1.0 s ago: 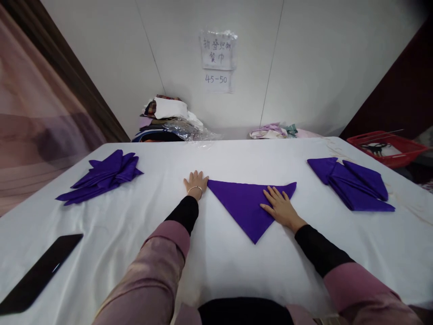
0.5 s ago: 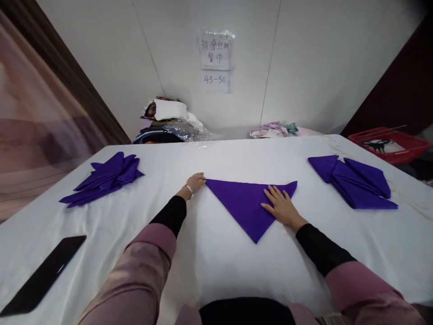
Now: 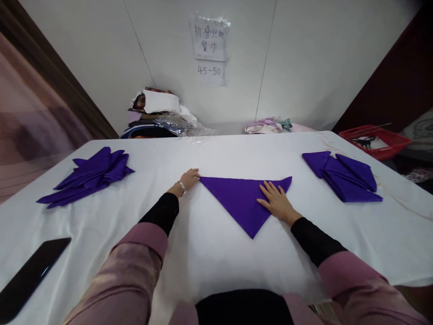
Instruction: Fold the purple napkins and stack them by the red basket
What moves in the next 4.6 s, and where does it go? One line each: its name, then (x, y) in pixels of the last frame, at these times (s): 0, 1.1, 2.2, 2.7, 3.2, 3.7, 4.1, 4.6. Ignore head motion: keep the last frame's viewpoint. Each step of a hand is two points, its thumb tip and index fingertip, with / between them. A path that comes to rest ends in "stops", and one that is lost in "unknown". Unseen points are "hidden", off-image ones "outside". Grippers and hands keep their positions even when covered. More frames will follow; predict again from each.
left hand: (198, 178)/(202, 178) (196, 182)/(200, 184) (199, 184)/(198, 186) (209, 186)/(209, 178) (231, 206)/(221, 188) (230, 205)/(216, 189) (220, 198)/(203, 186) (217, 195)/(202, 184)

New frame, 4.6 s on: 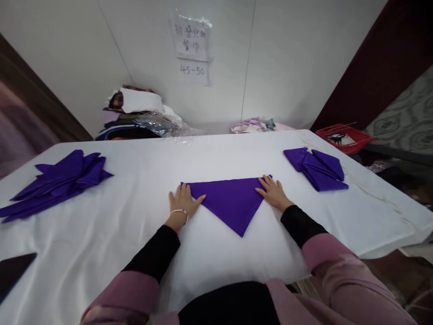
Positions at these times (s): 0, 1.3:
left hand: (204, 194)/(189, 185) (243, 232)/(249, 222)
right hand: (257, 189)/(259, 179) (268, 185)/(266, 179)

